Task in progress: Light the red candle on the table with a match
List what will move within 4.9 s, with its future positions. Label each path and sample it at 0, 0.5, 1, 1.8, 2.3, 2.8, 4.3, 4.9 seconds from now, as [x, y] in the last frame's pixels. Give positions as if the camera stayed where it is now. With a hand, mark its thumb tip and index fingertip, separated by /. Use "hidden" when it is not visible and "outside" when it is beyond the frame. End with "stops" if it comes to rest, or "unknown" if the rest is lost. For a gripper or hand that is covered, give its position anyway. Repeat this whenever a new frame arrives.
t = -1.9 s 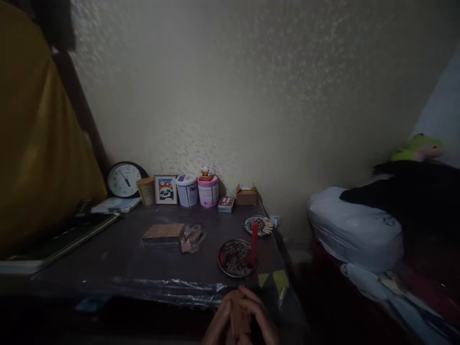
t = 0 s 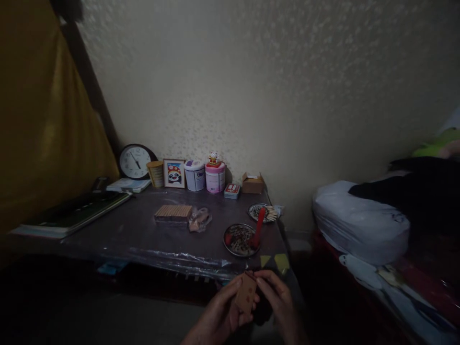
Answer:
small brown matchbox: [246, 293] [246, 297] [246, 295] [240, 295] [239, 296] [239, 298] [239, 304] [237, 299]
left hand: [240, 280]/[251, 277] [242, 284]/[254, 283] [241, 282]/[254, 286] [237, 278]/[250, 287] [237, 279]/[249, 288] [237, 280]/[251, 289] [237, 287]/[250, 297] [237, 285]/[250, 290]
right hand: [256, 277]/[254, 280] [256, 277]/[255, 285] [256, 277]/[255, 283] [254, 287]/[247, 286] [254, 289]/[248, 292] [256, 292]/[251, 298] [254, 300]/[255, 310] [256, 295]/[256, 304]

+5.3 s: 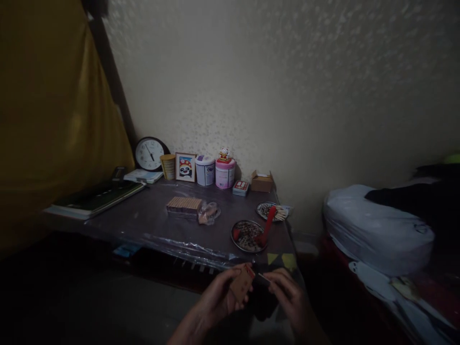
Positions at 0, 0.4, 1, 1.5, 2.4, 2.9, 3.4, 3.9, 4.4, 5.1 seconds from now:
small brown matchbox: [241, 283] [247, 280] [247, 277] [248, 275] [251, 277] [251, 277] [254, 275] [249, 283] [254, 292] [251, 287]
wooden matchstick: [264, 278] [268, 281] hidden hidden [266, 281] [279, 270] [277, 269] [274, 274] [266, 290] [263, 285]
left hand: [240, 270]/[251, 266] [242, 270]/[248, 258] [239, 268]/[245, 259] [242, 266]/[246, 261] [254, 288]/[255, 267] [252, 282]/[253, 268] [251, 281]/[254, 270] [246, 288]/[250, 277] [250, 296]/[252, 285] [248, 295]/[249, 284]
right hand: [270, 282]/[263, 281] [265, 282]/[268, 287] [258, 290]/[259, 297] [259, 288]/[261, 294] [264, 283]/[266, 288] [275, 272]/[277, 260] [281, 267]/[277, 263] [281, 278]/[274, 276] [274, 301]/[268, 297] [271, 297]/[266, 289]

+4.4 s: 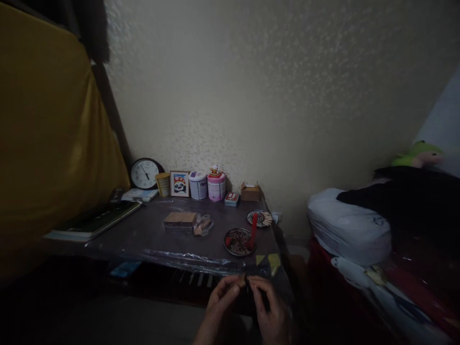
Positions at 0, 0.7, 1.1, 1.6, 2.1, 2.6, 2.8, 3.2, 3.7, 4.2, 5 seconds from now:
small brown matchbox: [240, 284] [238, 279] [239, 278] [237, 280] [237, 279] [241, 281] [240, 281] [238, 279] [227, 274] [217, 268] [220, 238]
wooden matchstick: [249, 281] [247, 276] [252, 275] [257, 273] [263, 265] [252, 277] [256, 275] [263, 265] [266, 259] [272, 246] [268, 224]
left hand: [237, 286]/[239, 279] [235, 284]/[236, 277] [234, 283]/[235, 276] [234, 282]/[235, 277] [234, 282]/[234, 279] [237, 285]/[237, 280] [236, 285]/[238, 280] [234, 280]/[235, 279] [223, 276]/[224, 274] [215, 268]/[216, 267] [218, 239]/[219, 239]

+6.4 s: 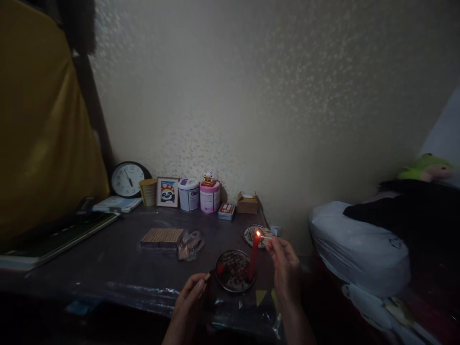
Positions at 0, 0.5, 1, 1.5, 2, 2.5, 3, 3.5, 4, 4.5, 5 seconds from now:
wooden matchstick: [265, 238] [265, 236] [265, 236] [266, 236] [296, 233] [322, 247] [308, 246] [308, 253] [295, 252] [277, 241] [271, 237]
right hand: [274, 240]/[272, 240] [273, 239]/[271, 240] [275, 239]/[272, 240] [275, 240]/[274, 240] [304, 239]/[302, 243] [326, 249]/[321, 256] [317, 253]/[317, 252] [317, 261]/[323, 262] [302, 254]/[301, 256] [284, 238]/[283, 240] [273, 237]/[273, 238]

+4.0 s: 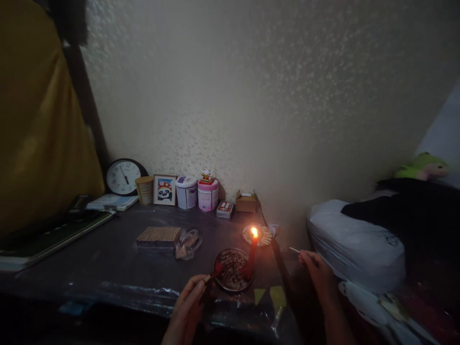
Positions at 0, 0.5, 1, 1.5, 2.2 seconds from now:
wooden matchstick: [295, 250] [276, 240] [270, 236] stops
right hand: [301, 252]/[300, 255] [283, 236]/[282, 238] [271, 236]/[272, 236] [272, 233]/[273, 233] [276, 232]/[275, 235]

